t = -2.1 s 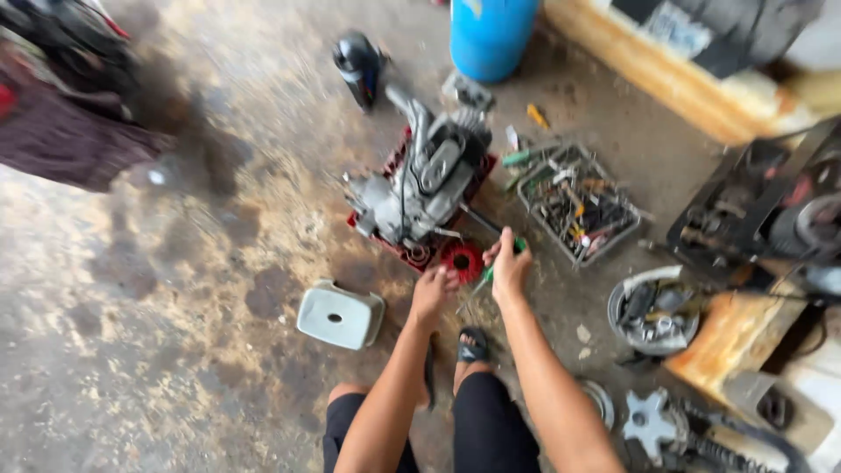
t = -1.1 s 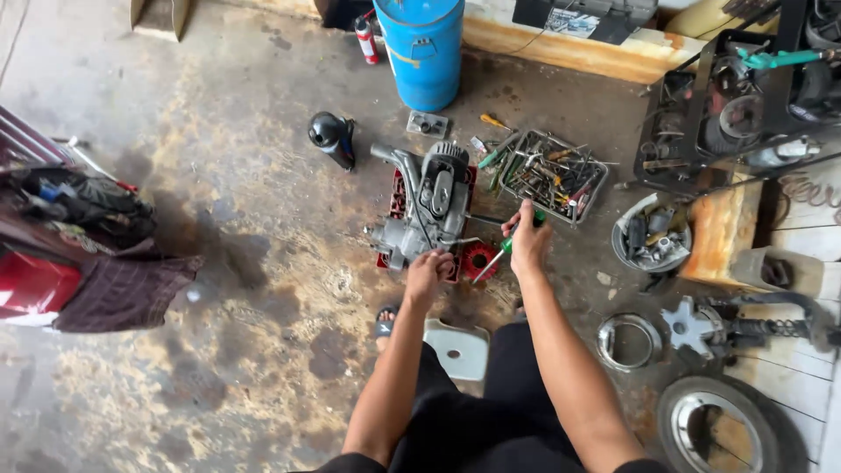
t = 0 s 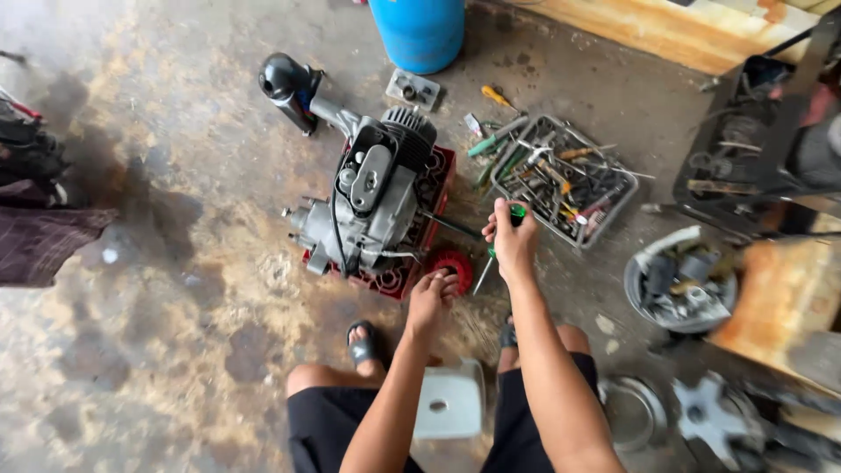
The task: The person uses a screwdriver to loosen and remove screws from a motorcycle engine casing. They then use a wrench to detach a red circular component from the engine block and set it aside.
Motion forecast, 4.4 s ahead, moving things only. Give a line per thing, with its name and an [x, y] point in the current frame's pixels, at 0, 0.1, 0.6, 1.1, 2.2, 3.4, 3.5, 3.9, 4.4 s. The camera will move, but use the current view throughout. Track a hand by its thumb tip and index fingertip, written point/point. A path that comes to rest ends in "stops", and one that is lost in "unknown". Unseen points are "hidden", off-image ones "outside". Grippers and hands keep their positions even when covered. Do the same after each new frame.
green-handled screwdriver: [494, 251] [480, 252] [437, 219] [432, 213] [430, 217] [436, 215] [436, 212] [467, 236] [549, 246]
left hand: [440, 275]/[444, 271] [439, 261]/[443, 258] [406, 229]/[406, 221] [389, 239]/[389, 230] [382, 236]/[377, 234] [387, 235]/[382, 231] [387, 235]/[382, 232] [393, 241]/[391, 239] [483, 247]/[479, 241]
right hand: [501, 201]/[499, 209] [480, 206]/[479, 212] [417, 217]/[422, 206] [414, 207]/[417, 204] [413, 207]/[416, 202] [419, 209]/[421, 204] [421, 206]/[421, 204] [462, 203]/[458, 207] [570, 216]/[568, 218]

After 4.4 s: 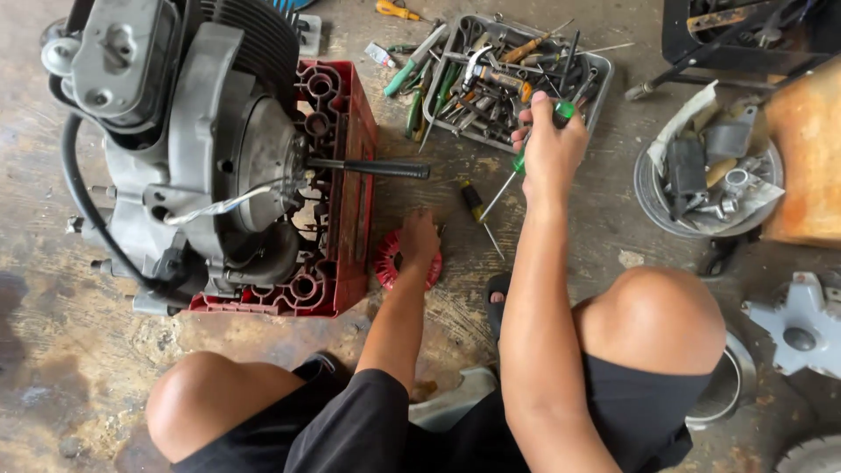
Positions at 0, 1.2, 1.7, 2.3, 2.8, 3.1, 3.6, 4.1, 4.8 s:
green-handled screwdriver: [520, 163] [388, 212] [381, 209] [384, 211] [384, 217] [381, 220] [376, 222] [377, 219] [383, 216]
left hand: [437, 225]/[430, 220] [283, 222]/[298, 220] [275, 219]/[289, 216] [275, 217]/[287, 208] [281, 218]/[287, 206] [281, 221]/[284, 207] [280, 218]/[286, 205] [273, 218]/[285, 210] [288, 212]/[294, 204]
right hand: [539, 96]/[537, 105] [439, 183]/[443, 183] [432, 187]/[433, 184] [434, 193]/[436, 193] [429, 202]/[431, 205] [422, 206]/[424, 211] [411, 213]/[417, 207] [401, 223]/[412, 206] [407, 221]/[419, 206]

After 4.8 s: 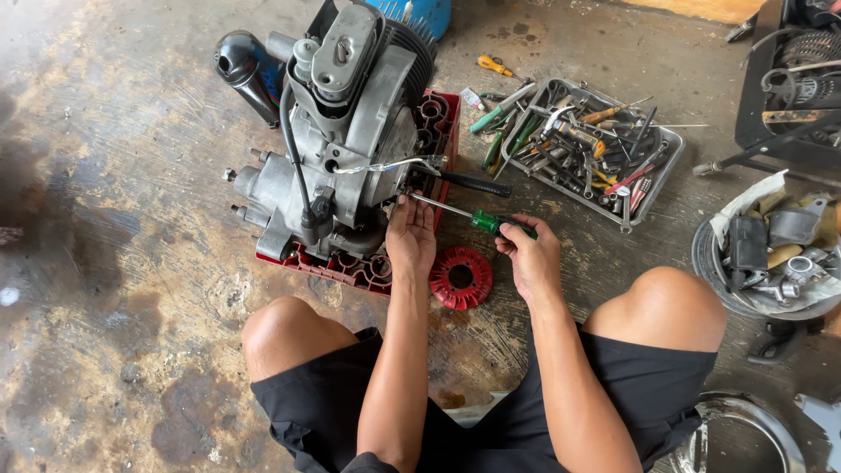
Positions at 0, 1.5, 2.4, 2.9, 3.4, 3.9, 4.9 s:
left hand: [401, 200]/[405, 196] [424, 199]/[424, 193] [435, 202]/[436, 191] [437, 204]/[437, 202] [445, 208]/[447, 201] [442, 200]/[447, 204] [449, 207]/[449, 195]

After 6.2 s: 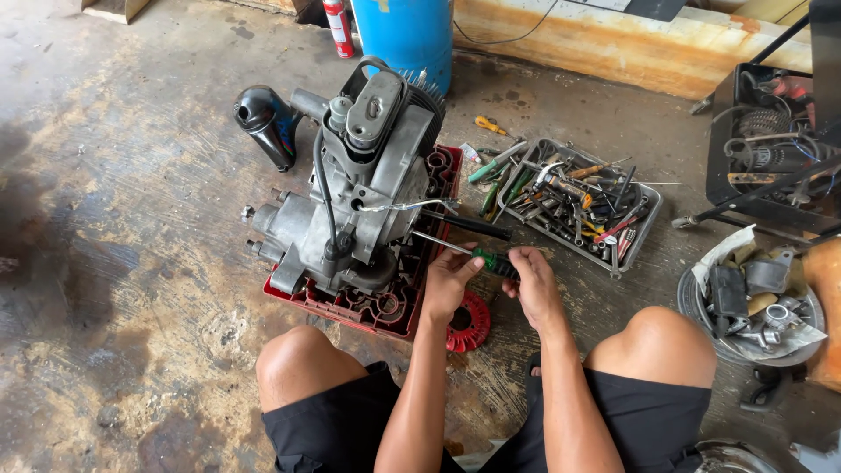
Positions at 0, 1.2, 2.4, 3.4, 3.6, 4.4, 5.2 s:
green-handled screwdriver: [480, 256] [500, 234] [502, 219] stops
left hand: [480, 260]/[476, 246] [460, 215]/[466, 215] [463, 209]/[465, 202] [474, 212]/[475, 200] [473, 211]/[472, 206] [468, 209]/[464, 204] [472, 207]/[471, 196]
right hand: [513, 252]/[506, 255] [520, 242]/[528, 231] [522, 235]/[532, 220] [532, 227]/[542, 216] stops

